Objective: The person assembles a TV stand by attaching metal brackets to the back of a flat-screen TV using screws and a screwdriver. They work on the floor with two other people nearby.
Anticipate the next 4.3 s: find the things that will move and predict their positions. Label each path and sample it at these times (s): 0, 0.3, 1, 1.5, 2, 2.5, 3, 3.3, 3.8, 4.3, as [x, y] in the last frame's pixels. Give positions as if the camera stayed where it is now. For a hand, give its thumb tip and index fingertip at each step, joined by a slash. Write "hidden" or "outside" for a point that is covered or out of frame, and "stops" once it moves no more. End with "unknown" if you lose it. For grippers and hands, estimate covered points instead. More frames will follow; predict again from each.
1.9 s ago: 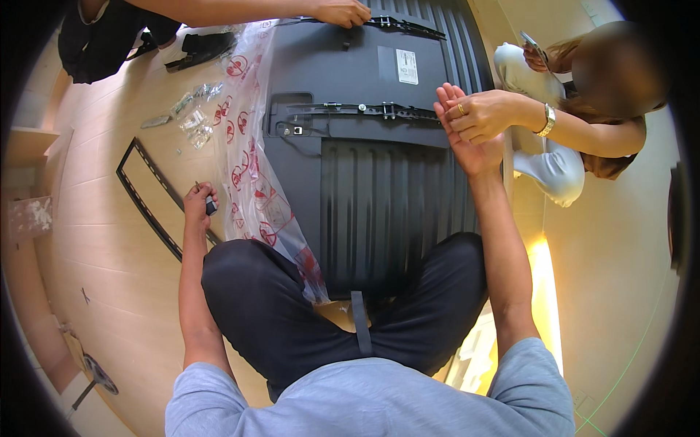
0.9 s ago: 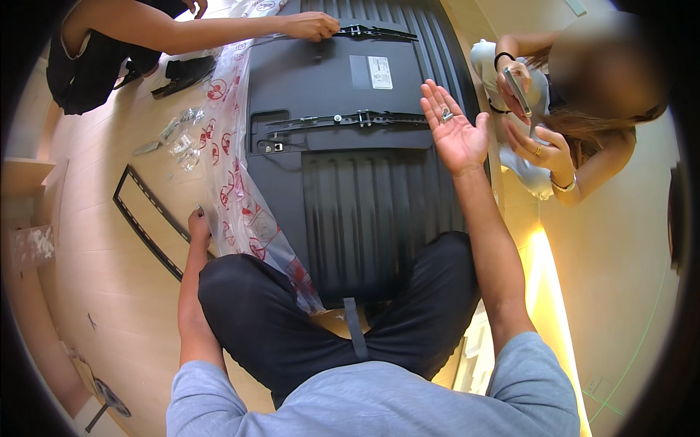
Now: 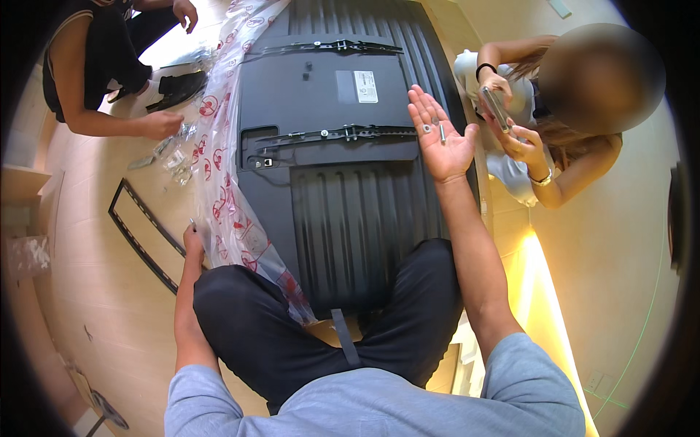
stubby black-handled screwdriver: hidden hidden hidden hidden hidden hidden [170, 244] [279, 228] hidden hidden
silver screw and two washers: [436, 130] [449, 124] [456, 119] [458, 116] [454, 119] [440, 122] [424, 116] [421, 115] [418, 114] [411, 108]
single silver screw: [192, 224] [195, 220] [198, 216] [199, 215] [199, 215] [193, 223] [217, 235] [243, 247] [334, 284] hidden
left hand: [200, 226]/[202, 225] [201, 224]/[203, 226] [212, 220]/[209, 224] [211, 220]/[209, 223] [210, 220]/[208, 224] [200, 229]/[199, 228] [174, 216]/[172, 212] [286, 229]/[295, 218] [320, 297]/[329, 272] [316, 333]/[327, 299]
right hand: [476, 119]/[426, 93] [488, 120]/[435, 86] [494, 119]/[441, 82] [495, 119]/[442, 82] [494, 117]/[441, 82] [486, 122]/[433, 87] [466, 108]/[420, 83] [464, 107]/[419, 82] [463, 108]/[415, 79] [457, 102]/[409, 75]

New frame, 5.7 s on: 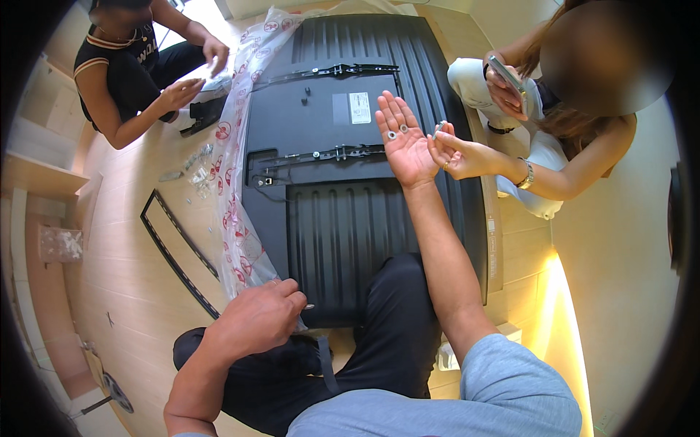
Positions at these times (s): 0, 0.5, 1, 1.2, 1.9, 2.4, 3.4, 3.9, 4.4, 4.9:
stubby black-handled screwdriver: hidden [360, 172] [358, 164] [330, 183] [294, 234] [325, 292] hidden hidden hidden [295, 200]
silver screw and two washers: [398, 132] [387, 137] [385, 139] [391, 136] [387, 136] [394, 138] [403, 135] [427, 134] [420, 135] hidden
single silver screw: [308, 307] hidden hidden hidden hidden hidden [327, 238] [316, 219] [312, 224] [308, 230]
left hand: [291, 315]/[292, 309] [354, 183]/[376, 133] [348, 175]/[371, 136] [359, 172]/[382, 149] [302, 252]/[332, 203] [314, 300]/[338, 273] [306, 247]/[311, 245] [313, 233]/[311, 224] [319, 230]/[317, 222] [310, 201]/[319, 190]
right hand: [441, 119]/[397, 97] [417, 117]/[381, 101] [435, 125]/[381, 100] [434, 122]/[381, 100] [432, 117]/[383, 100] [437, 122]/[385, 98] [449, 124]/[395, 95] [470, 132]/[422, 93] [432, 120]/[417, 92] [354, 138]/[350, 144]

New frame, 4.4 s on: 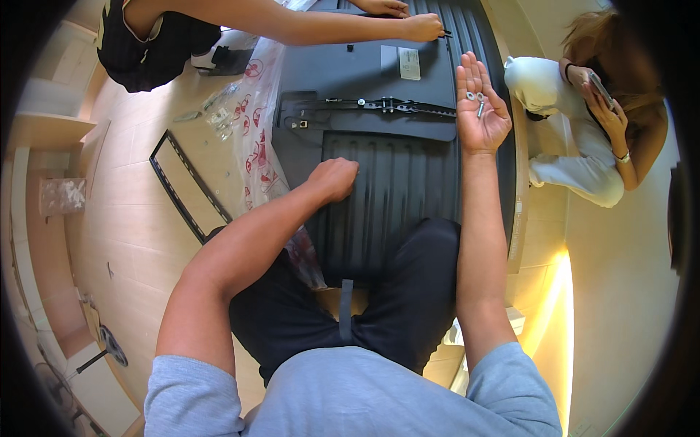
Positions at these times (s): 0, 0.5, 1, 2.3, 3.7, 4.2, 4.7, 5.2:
stubby black-handled screwdriver: hidden [335, 147] [341, 92] [358, 82] [354, 84] [357, 81] [364, 85] [356, 86]
left hand: [351, 183]/[349, 175] [353, 149]/[361, 139] [354, 79]/[347, 81] [369, 85]/[367, 69] [356, 86]/[360, 72] [363, 88]/[366, 69] [377, 89]/[373, 76] [360, 87]/[365, 72]
right hand: [495, 90]/[479, 59] [406, 91]/[400, 97] [358, 101]/[360, 103] [363, 99]/[361, 90] [359, 106]/[356, 99] [360, 105]/[358, 102] [364, 106]/[364, 103] [362, 107]/[364, 104]

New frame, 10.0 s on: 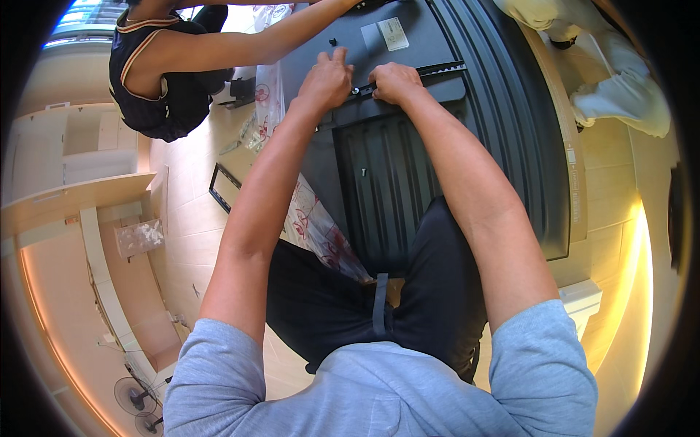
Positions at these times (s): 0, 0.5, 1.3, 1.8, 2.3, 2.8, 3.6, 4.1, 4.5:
left hand: [348, 74]/[340, 53] [346, 76]/[346, 54] [357, 83]/[361, 60] [343, 80]/[352, 72] [340, 81]/[354, 69] [347, 77]/[359, 64] [355, 79]/[360, 64] [356, 77]/[359, 61] [349, 77]/[347, 60]
right hand: [378, 93]/[377, 85] [378, 94]/[376, 84] [422, 84]/[419, 58] [444, 78]/[443, 62] [433, 75]/[432, 57] [365, 93]/[371, 86] [364, 93]/[363, 84] stops

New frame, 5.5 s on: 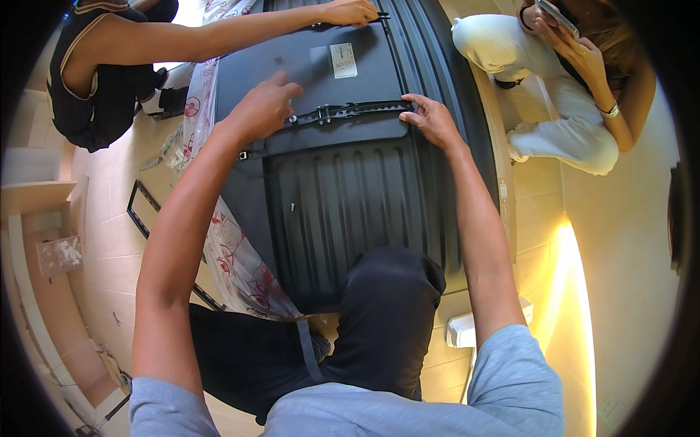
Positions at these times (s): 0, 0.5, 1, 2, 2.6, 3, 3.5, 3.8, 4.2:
left hand: [288, 109]/[298, 92] [286, 111]/[295, 93] [286, 111]/[293, 90] [287, 111]/[290, 92] [284, 113]/[285, 95] [282, 111]/[291, 86] [301, 99]/[277, 89] [298, 96]/[267, 93] [298, 101]/[276, 92]

